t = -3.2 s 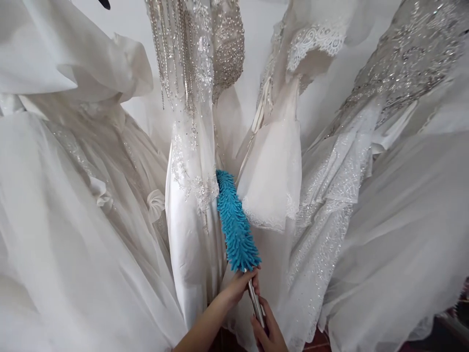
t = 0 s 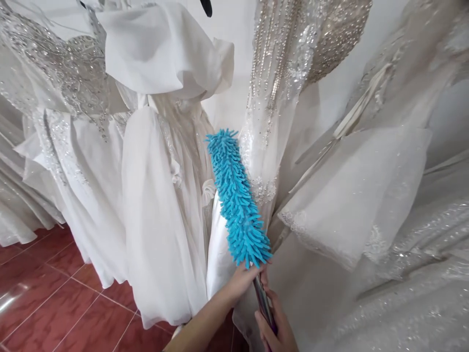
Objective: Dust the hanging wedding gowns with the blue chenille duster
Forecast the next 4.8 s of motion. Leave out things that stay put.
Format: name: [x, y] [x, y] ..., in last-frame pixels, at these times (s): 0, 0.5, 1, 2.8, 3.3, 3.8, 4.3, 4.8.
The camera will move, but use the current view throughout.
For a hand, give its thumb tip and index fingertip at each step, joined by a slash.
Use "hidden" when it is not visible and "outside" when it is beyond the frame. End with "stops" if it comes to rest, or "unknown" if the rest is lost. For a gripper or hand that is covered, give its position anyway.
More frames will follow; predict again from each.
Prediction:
blue chenille duster: [240, 215] [211, 241] [194, 216] [193, 197] [203, 223] [177, 199] [131, 242] [150, 189]
left hand: [267, 261]/[273, 263] [215, 278]/[221, 281] [185, 252]/[194, 256] [184, 232]/[189, 240] [200, 256]/[206, 266] unknown

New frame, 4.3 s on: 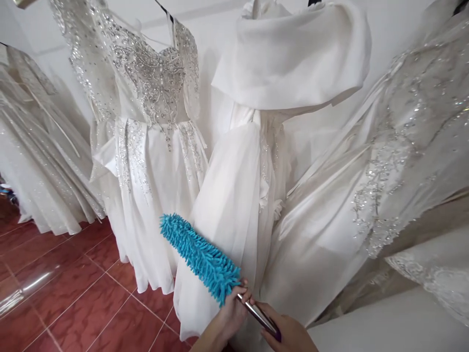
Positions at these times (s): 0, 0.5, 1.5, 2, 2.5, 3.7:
blue chenille duster: [211, 268] [240, 211] [200, 210] [212, 199] [192, 233] [184, 218]
left hand: [247, 287]/[247, 284] [284, 279]/[288, 282] [213, 250]/[214, 254] [210, 239]/[211, 242] [198, 262]/[199, 263] [188, 248]/[191, 248]
right hand: [265, 331]/[252, 305] [270, 312]/[268, 295] [218, 282]/[222, 281] [209, 272]/[212, 284] [192, 299]/[197, 299] unknown

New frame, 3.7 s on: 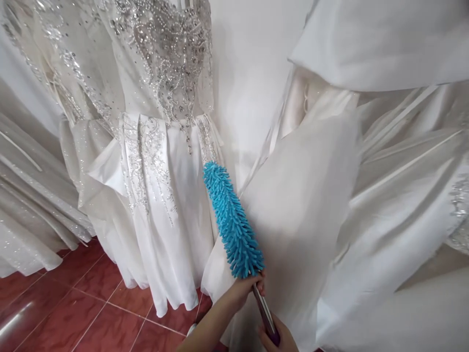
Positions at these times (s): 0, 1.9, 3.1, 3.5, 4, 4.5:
blue chenille duster: [237, 237] [204, 182] [193, 182] [190, 212] [181, 186] [188, 208]
left hand: [264, 276]/[264, 275] [209, 213]/[204, 221] [192, 215]/[191, 220] [184, 242]/[188, 245] [169, 222]/[167, 227] [182, 238]/[189, 239]

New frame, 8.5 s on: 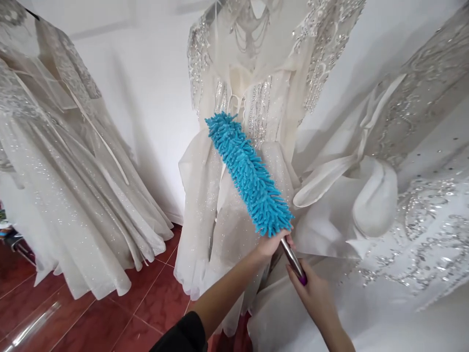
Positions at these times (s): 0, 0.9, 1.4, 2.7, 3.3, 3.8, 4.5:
blue chenille duster: [259, 192] [243, 249] [246, 207] [225, 259] [217, 171] [209, 220] [205, 233]
right hand: [288, 267]/[290, 270] [301, 309]/[300, 309] [300, 282]/[304, 284] [289, 307]/[288, 309] [248, 231]/[244, 234] [238, 264]/[235, 270] [239, 299]/[238, 295]

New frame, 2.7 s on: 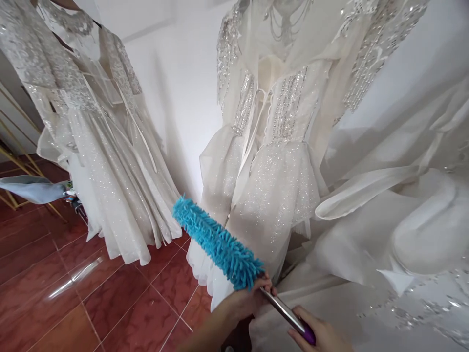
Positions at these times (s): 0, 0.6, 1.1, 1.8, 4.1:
blue chenille duster: [229, 254] [231, 168] [219, 215] [214, 226] [266, 262]
left hand: [270, 282]/[267, 278] [257, 192]/[254, 191] [238, 231]/[235, 229] [236, 249]/[233, 247] [315, 306]/[309, 301]
right hand: [288, 319]/[288, 320] [253, 233]/[250, 235] [241, 262]/[238, 267] [237, 296]/[237, 291] unknown

